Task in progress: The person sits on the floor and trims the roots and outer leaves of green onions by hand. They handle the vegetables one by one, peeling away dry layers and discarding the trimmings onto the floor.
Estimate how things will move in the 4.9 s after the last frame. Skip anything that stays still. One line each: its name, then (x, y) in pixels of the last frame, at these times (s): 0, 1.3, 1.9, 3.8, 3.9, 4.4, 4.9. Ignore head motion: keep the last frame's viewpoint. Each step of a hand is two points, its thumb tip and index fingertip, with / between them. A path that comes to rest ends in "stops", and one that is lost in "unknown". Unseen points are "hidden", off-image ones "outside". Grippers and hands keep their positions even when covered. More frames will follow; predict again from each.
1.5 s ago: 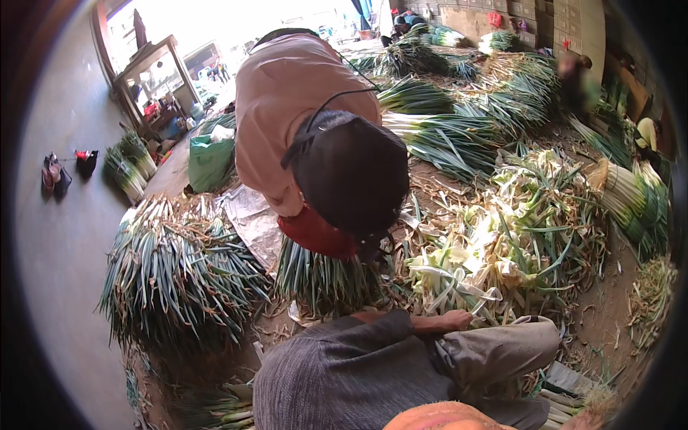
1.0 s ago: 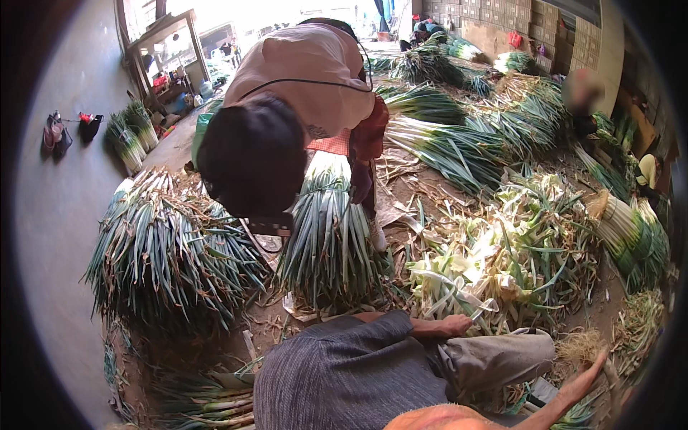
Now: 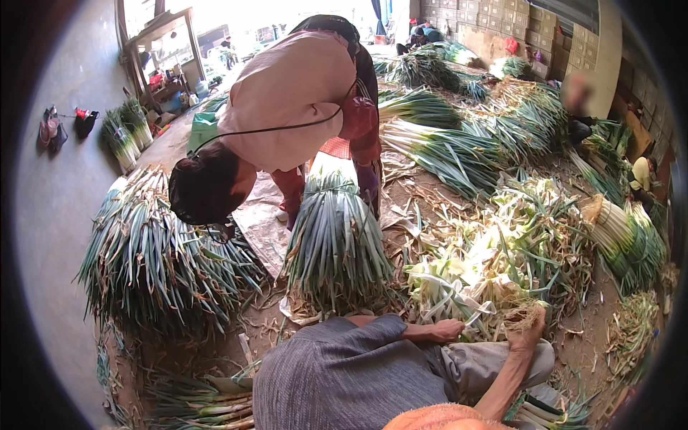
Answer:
thick green onion with roots: (534, 310) (528, 320) (528, 323) (514, 316) (519, 317) (578, 271) (600, 237)
left hand: (456, 337)/(456, 332) (471, 337)/(459, 342) (470, 339)/(454, 341) (507, 325)/(505, 320) (511, 324)/(506, 321) (569, 285)/(560, 285) (568, 271)/(576, 256)
right hand: (540, 304)/(533, 303) (538, 313)/(528, 314) (543, 317)/(532, 317) (454, 330)/(453, 325) (450, 332)/(448, 327) (419, 336)/(431, 317) (605, 299)/(600, 297)

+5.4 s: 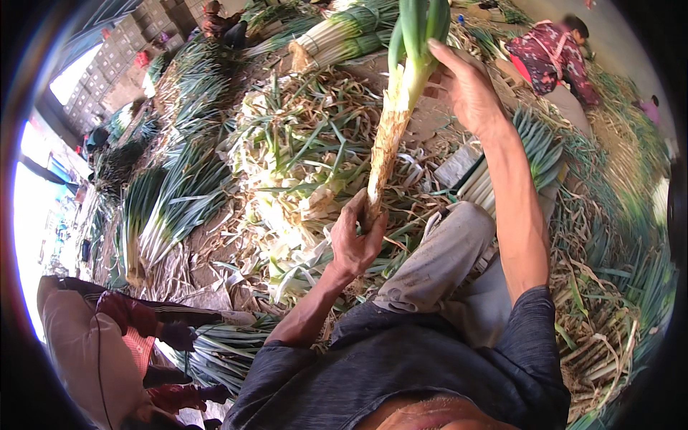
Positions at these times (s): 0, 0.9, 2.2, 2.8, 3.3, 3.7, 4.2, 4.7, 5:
thick green onion with roots: (394, 116) (453, 156) (511, 209) (557, 212) (510, 171) (508, 170) (514, 169) (529, 180) (526, 183)
left hand: (381, 216)/(364, 190) (432, 153)/(432, 155) (400, 242)/(396, 237) (290, 153)/(289, 142) (535, 132)/(524, 143) (544, 135)/(533, 135) (510, 161)/(506, 167) (415, 214)/(414, 205) (353, 220)/(354, 217)
right hand: (435, 47)/(422, 52) (460, 113)/(466, 112) (576, 161)/(571, 160) (604, 181)/(598, 175) (565, 124)/(553, 123) (560, 122)/(550, 120) (570, 130)/(560, 126) (588, 145)/(577, 141) (593, 149)/(582, 145)

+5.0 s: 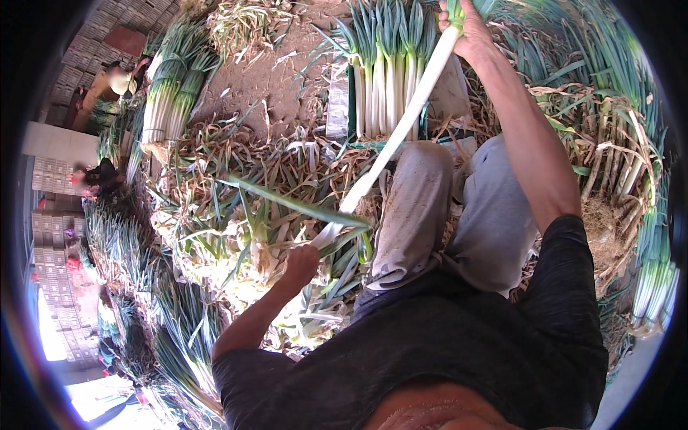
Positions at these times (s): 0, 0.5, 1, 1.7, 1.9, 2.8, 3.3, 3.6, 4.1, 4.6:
thick green onion with roots: (428, 81) (427, 82) (416, 78) (430, 99) (446, 99) (363, 44) (388, 59) (415, 51) stops
left hand: (313, 259)/(311, 257) (320, 219)/(314, 213) (369, 191)/(366, 183) (363, 254)/(358, 249) (339, 275)/(338, 276) (380, 157)/(368, 127) (388, 127)/(382, 115) (389, 125)/(383, 115) (362, 203)/(356, 193) (362, 190)/(367, 185)
right hand: outside/(449, 1) outside/(458, 3) (453, 2)/(459, 7) (452, 10)/(458, 20) (470, 10)/(477, 15) outside (509, 118)/(510, 121) (499, 155)/(501, 153) (519, 183)/(525, 181) (536, 168)/(536, 174)

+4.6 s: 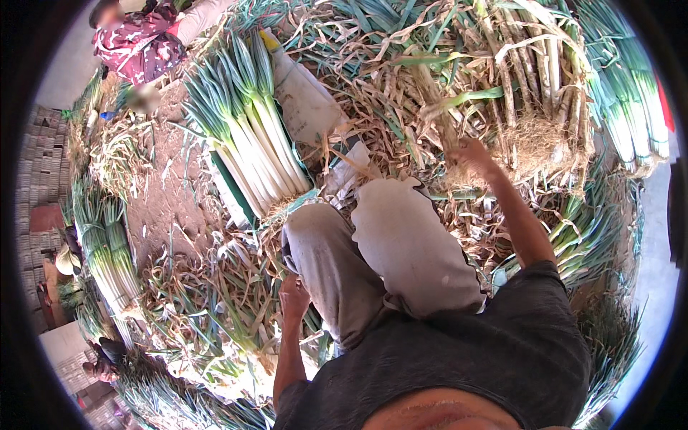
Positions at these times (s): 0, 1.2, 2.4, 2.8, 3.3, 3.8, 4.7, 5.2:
thick green onion with roots: (432, 97) (244, 151) (298, 137) (315, 133) (301, 142) (282, 169) (291, 169) (302, 162)
left hand: (301, 281)/(301, 274) (252, 196)/(254, 185) (295, 231)/(290, 231) (271, 295)/(269, 289) (253, 298)/(242, 286) (274, 179)/(258, 141) (275, 173)/(267, 194) (294, 287)/(283, 300)
right hand: (450, 148)/(454, 150) (296, 347)/(302, 325) (314, 20)/(290, 34) (353, 7)/(330, 16) (319, 22)/(304, 36) (236, 82)/(238, 83) (227, 109)/(236, 108) (236, 73)/(253, 88)

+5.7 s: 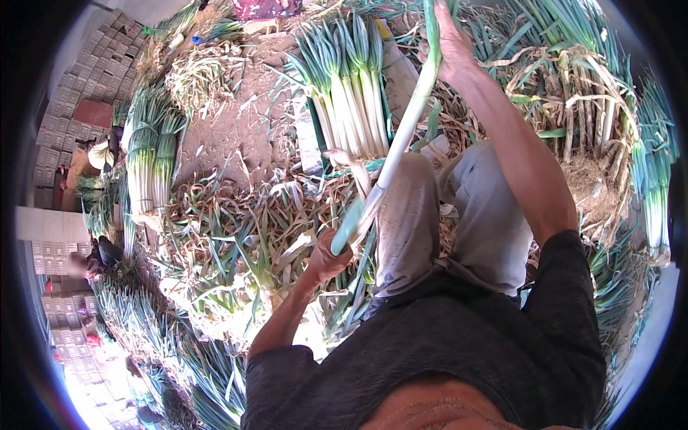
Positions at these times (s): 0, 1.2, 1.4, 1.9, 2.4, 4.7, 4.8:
thick green onion with roots: (415, 107) (408, 102) (403, 108) (403, 111) (418, 98) (421, 113) (429, 111)
left hand: (348, 250)/(346, 247) (354, 173)/(334, 145) (405, 131)/(403, 99) (392, 164)/(383, 161) (313, 264)/(310, 263) (341, 178)/(337, 196) (335, 199)/(330, 223)
right hand: (445, 5)/(434, 26) (414, 12)/(419, 22) (402, 24)/(404, 30) (402, 22)/(404, 31) (445, 5)/(437, 19) (493, 22)/(455, 26) (495, 21)/(460, 26)

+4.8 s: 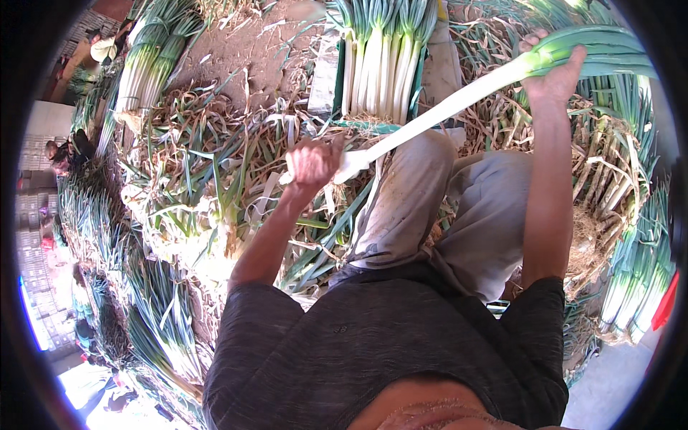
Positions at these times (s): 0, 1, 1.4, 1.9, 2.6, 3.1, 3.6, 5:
thick green onion with roots: (478, 90) (493, 92) (491, 94) (492, 101) (484, 88) (379, 20) (382, 49) (392, 27)
left hand: (344, 136)/(327, 160) (354, 163)/(364, 162) (365, 202)/(357, 202) (341, 222)/(343, 234) (380, 199)/(377, 179) (372, 117)/(358, 86) (369, 110)/(365, 98) (369, 148)/(369, 143)
right hand: (579, 52)/(547, 36) (577, 42)/(544, 32) (572, 45)/(545, 38) (567, 39)/(541, 37) (551, 26)/(527, 24) outside (537, 84)/(528, 84) (550, 160)/(540, 162)

